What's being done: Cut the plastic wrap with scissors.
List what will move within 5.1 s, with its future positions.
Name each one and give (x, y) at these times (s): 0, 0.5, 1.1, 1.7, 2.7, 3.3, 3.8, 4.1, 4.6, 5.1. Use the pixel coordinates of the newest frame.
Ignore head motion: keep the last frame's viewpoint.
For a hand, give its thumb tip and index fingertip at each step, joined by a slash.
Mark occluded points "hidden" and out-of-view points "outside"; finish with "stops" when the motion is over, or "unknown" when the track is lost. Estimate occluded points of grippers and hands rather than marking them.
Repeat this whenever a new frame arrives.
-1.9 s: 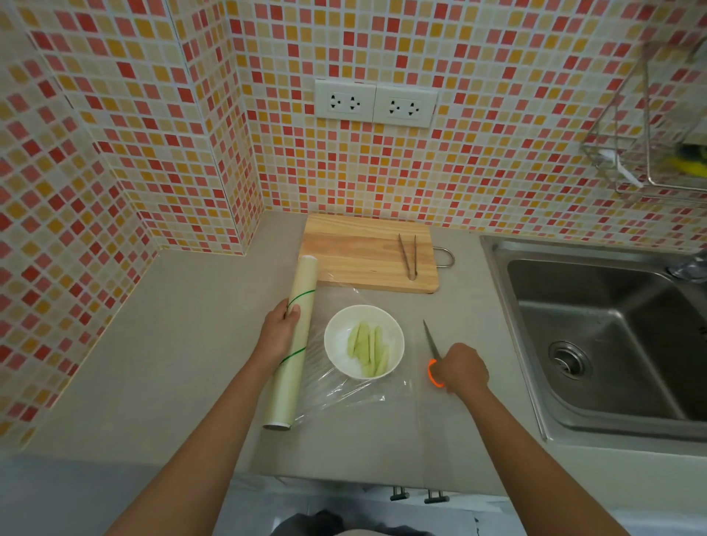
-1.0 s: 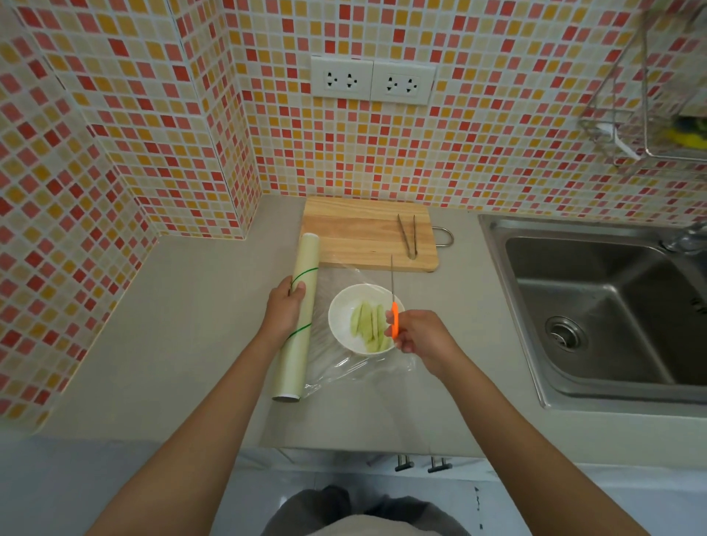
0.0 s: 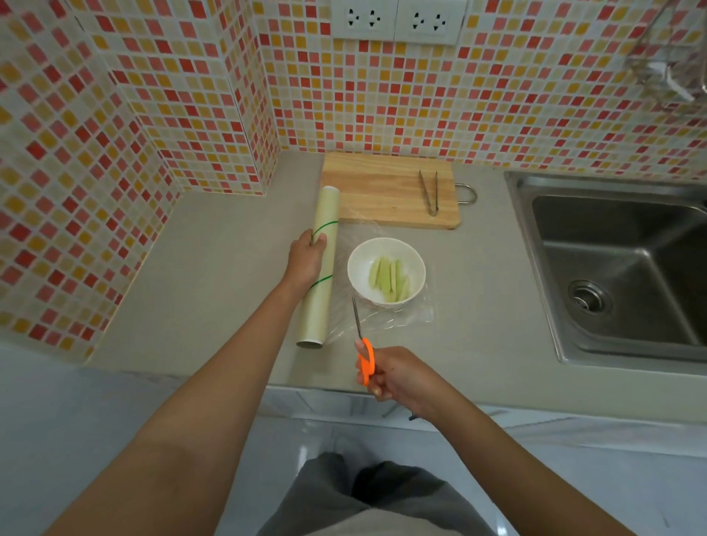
orange-handled scissors: (362, 344) (352, 375) (335, 344) (334, 341) (336, 336) (338, 331) (340, 309) (341, 297) (343, 278) (344, 257)
right hand: (352, 339)/(356, 369) (347, 367)/(356, 410) (330, 330)/(331, 371) (330, 329)/(328, 366) (333, 321)/(333, 361) (334, 322)/(337, 361) (336, 300)/(341, 336) (337, 287)/(342, 322) (338, 266)/(340, 305) (341, 246)/(342, 284)

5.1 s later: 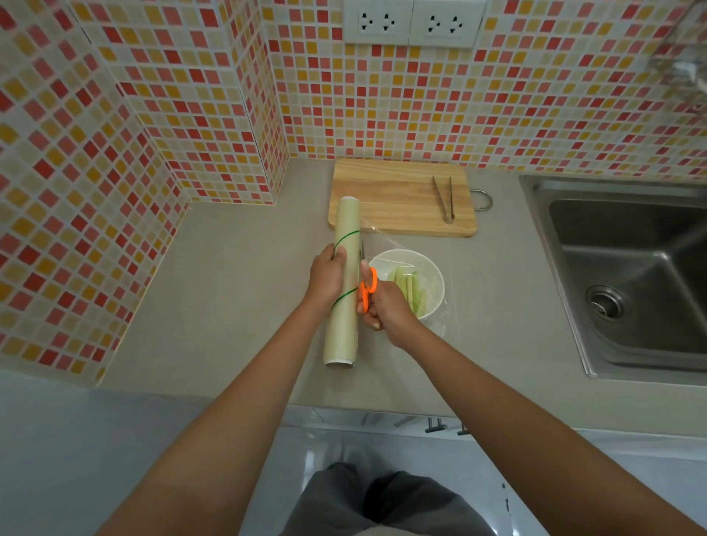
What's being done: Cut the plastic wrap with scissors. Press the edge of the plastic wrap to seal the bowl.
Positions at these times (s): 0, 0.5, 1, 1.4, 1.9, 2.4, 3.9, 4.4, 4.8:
roll of plastic wrap: (346, 280) (347, 278) (346, 280) (342, 282) (326, 293) (321, 312) (300, 314) stops
orange-handled scissors: (366, 274) (368, 253) (370, 232) (368, 223) (441, 210) (485, 291) (483, 298) stops
left hand: (339, 249)/(348, 259) (341, 247)/(351, 257) (342, 249)/(352, 257) (339, 248)/(351, 249) (324, 261)/(326, 275) (331, 282)/(312, 272) (369, 260)/(375, 269) (383, 260)/(386, 269) (378, 256)/(379, 270)
right hand: (361, 261)/(362, 301) (363, 239)/(366, 278) (364, 217)/(366, 253) (364, 209)/(368, 242) (433, 211)/(428, 234) (483, 296)/(488, 314) (443, 259)/(436, 254) (455, 255)/(450, 275) (452, 269)/(439, 264)

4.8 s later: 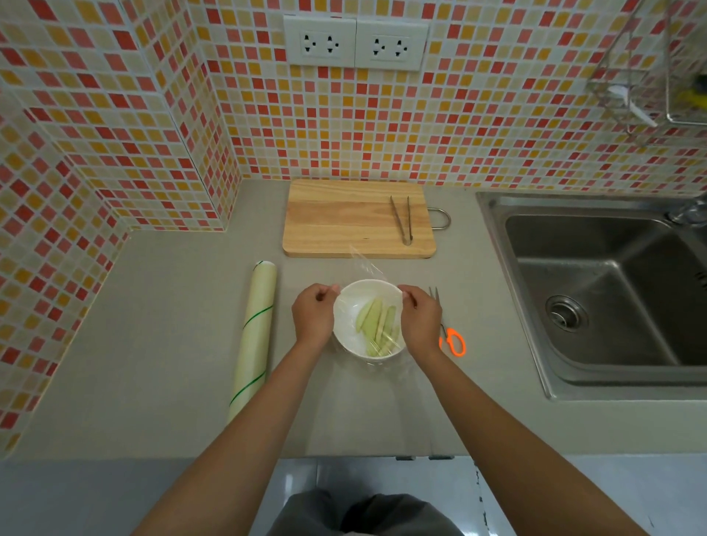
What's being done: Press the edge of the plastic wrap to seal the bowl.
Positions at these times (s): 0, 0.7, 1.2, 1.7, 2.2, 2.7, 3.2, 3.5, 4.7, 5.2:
left hand: (333, 286)/(335, 300) (329, 289)/(327, 305) (330, 291)/(330, 307) (329, 294)/(330, 313) (328, 316)/(329, 300) (327, 289)/(317, 275) (330, 287)/(324, 274) (328, 287)/(335, 283) (327, 283)/(332, 279) (324, 279)/(336, 276)
right hand: (410, 296)/(397, 290) (408, 294)/(393, 286) (409, 302)/(395, 292) (405, 304)/(391, 287) (404, 303)/(389, 287) (404, 290)/(392, 286) (395, 279)/(394, 296) (399, 288)/(400, 293) (430, 256)/(415, 256) (393, 283)/(379, 280)

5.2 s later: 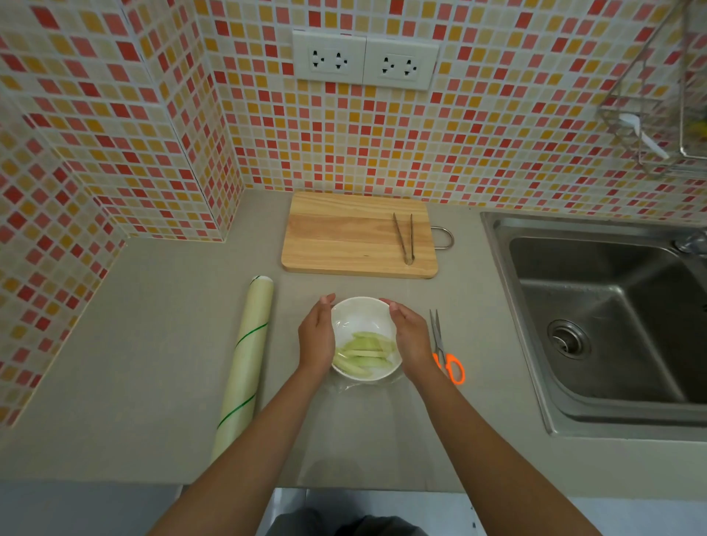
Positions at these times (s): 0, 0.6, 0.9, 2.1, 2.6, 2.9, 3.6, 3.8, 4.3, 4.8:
left hand: (321, 299)/(335, 295) (330, 295)/(328, 337) (331, 304)/(326, 325) (319, 316)/(321, 309) (326, 298)/(341, 289) (334, 286)/(359, 292) (328, 292)/(324, 322) (319, 294)/(320, 325) (331, 310)/(318, 327) (318, 302)/(327, 324)
right hand: (392, 305)/(378, 302) (397, 309)/(382, 306) (396, 310)/(381, 307) (396, 313)/(380, 310) (390, 298)/(374, 300) (392, 310)/(379, 320) (404, 313)/(387, 319) (403, 313)/(387, 324) (403, 312)/(391, 331) (405, 312)/(386, 317)

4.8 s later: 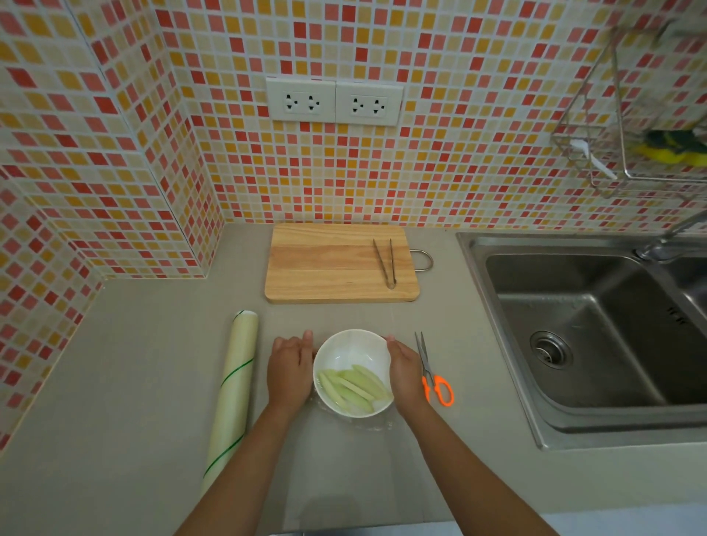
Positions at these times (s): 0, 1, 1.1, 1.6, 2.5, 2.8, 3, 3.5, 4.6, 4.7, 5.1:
white bowl of cucumber sticks: (355, 372) (353, 376) (352, 377) (349, 364) (350, 363) (351, 357) stops
clear sheet of plastic wrap: (355, 375) (353, 378) (352, 379) (349, 364) (350, 363) (351, 357) stops
left hand: (304, 333)/(314, 355) (293, 322)/(304, 317) (309, 340)/(309, 329) (295, 319)/(305, 311) (319, 316)/(332, 312) (293, 357)/(301, 353) (304, 348)/(318, 344) (313, 332)/(324, 324) (305, 328)/(327, 336) (303, 322)/(315, 321) (306, 322)/(326, 319)
right hand: (390, 337)/(372, 344) (374, 316)/(357, 321) (361, 325)/(347, 331) (384, 342)/(370, 357) (382, 332)/(365, 344) (389, 337)/(371, 339) (387, 343)/(369, 343) (384, 328)/(371, 325) (377, 312)/(356, 338) (378, 302)/(358, 314) (368, 295)/(342, 316)

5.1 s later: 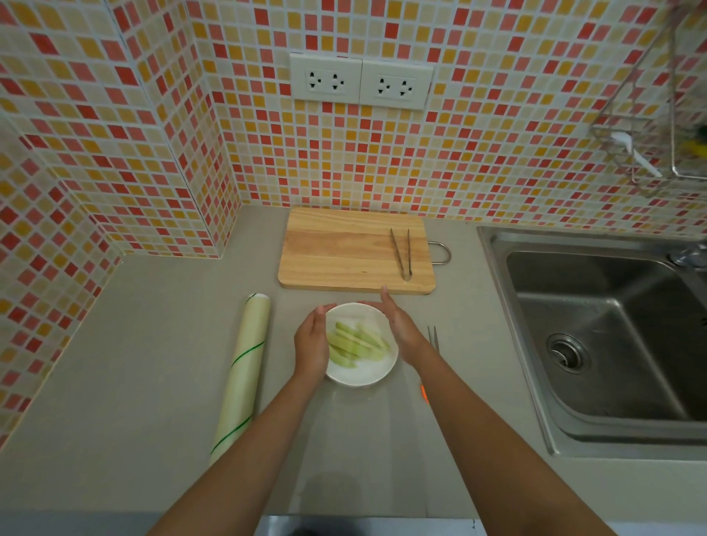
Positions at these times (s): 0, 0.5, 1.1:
left hand: (318, 309)/(338, 307) (307, 329)/(323, 321) (305, 332)/(324, 319)
right hand: (383, 286)/(355, 305) (407, 328)/(373, 322) (402, 330)/(375, 322)

